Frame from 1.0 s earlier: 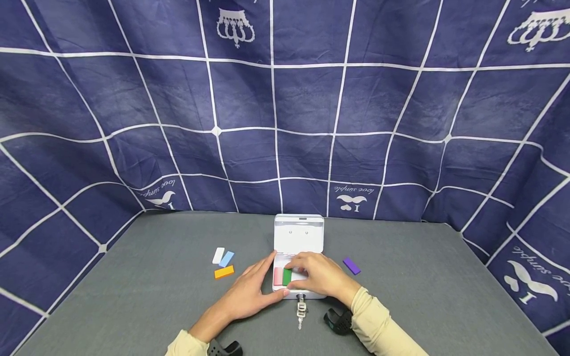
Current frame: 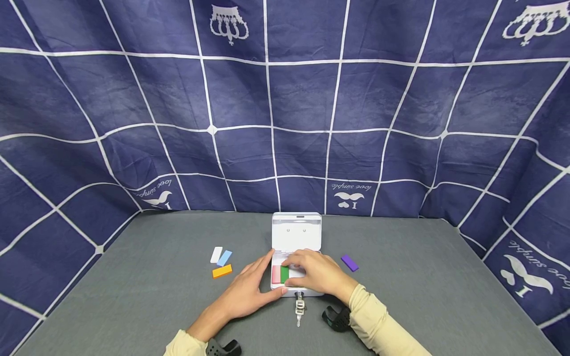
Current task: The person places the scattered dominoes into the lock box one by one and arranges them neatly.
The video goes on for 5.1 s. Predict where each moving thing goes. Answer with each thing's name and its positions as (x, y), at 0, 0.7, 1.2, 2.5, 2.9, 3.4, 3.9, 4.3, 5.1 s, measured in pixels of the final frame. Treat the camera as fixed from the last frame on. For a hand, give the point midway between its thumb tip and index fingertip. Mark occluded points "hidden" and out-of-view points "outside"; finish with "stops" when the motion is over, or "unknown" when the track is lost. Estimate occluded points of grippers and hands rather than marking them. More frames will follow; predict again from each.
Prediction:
right hand: (281, 279) (281, 278) (281, 277) (281, 271) (283, 269) (288, 263) (296, 256) (301, 253) (316, 246)

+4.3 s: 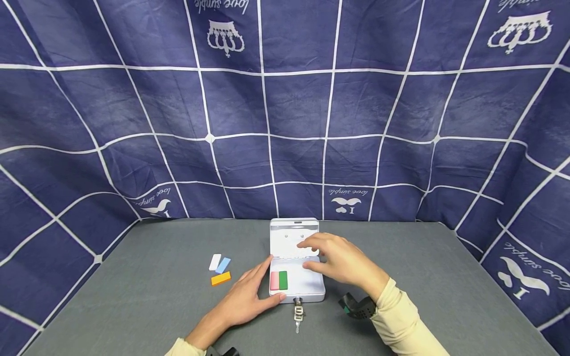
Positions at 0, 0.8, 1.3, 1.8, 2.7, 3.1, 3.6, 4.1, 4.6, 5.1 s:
right hand: (299, 259) (314, 251) (321, 249) (328, 251) (332, 257) (333, 261) (335, 265) (337, 267) (340, 269) (341, 273)

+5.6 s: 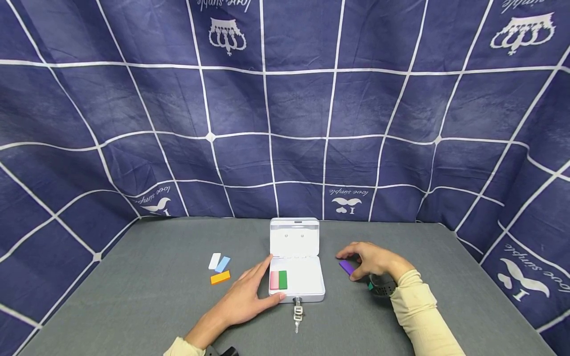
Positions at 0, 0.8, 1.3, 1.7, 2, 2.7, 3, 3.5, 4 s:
purple domino: (347, 267) (344, 266) (345, 266) (344, 266) (344, 265) (343, 263) (343, 260) (341, 255) (337, 252)
right hand: (343, 274) (340, 274) (342, 274) (341, 273) (341, 272) (341, 270) (340, 266) (336, 259) (334, 256)

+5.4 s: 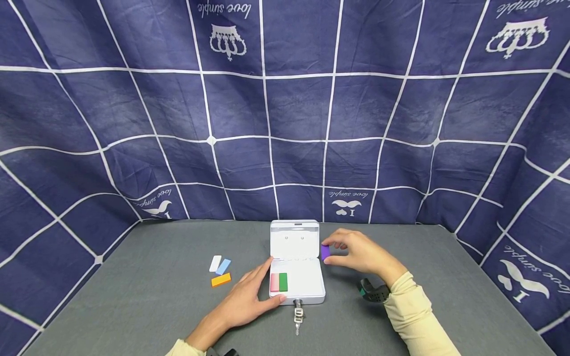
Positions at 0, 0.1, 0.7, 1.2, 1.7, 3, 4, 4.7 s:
purple domino: (325, 253) (324, 254) (319, 256) (312, 262) (306, 266) (293, 276) (292, 282) (291, 282)
right hand: (322, 257) (321, 257) (315, 262) (308, 266) (301, 271) (287, 281) (288, 287) (288, 288)

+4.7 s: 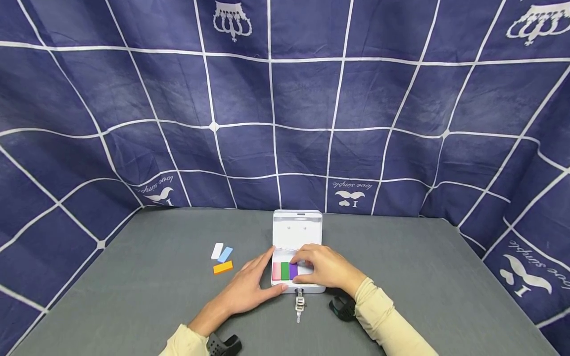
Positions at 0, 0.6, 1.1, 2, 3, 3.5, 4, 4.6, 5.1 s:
left hand: (276, 269) (276, 268) (276, 268) (276, 267) (275, 268) (276, 268) (275, 268) (264, 258) (242, 241)
right hand: (289, 277) (289, 276) (288, 275) (302, 262) (306, 268) stops

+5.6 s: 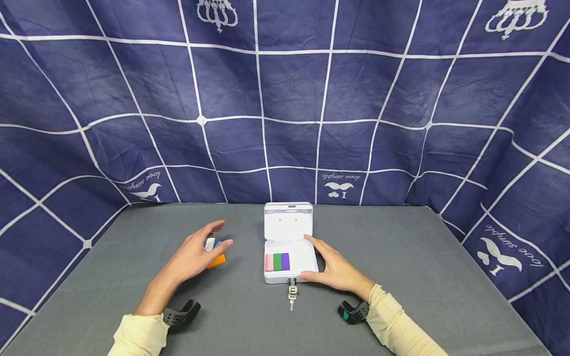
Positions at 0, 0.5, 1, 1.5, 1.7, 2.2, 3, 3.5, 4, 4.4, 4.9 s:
white domino: (209, 244) (209, 244) (209, 244) (209, 244) (210, 245) (210, 246) (216, 242) (219, 239) (222, 238) (225, 239) (231, 238)
left hand: (222, 233) (208, 238) (201, 247) (202, 249) (203, 248) (204, 248) (210, 245) (214, 243) (217, 241) (222, 243) (228, 242)

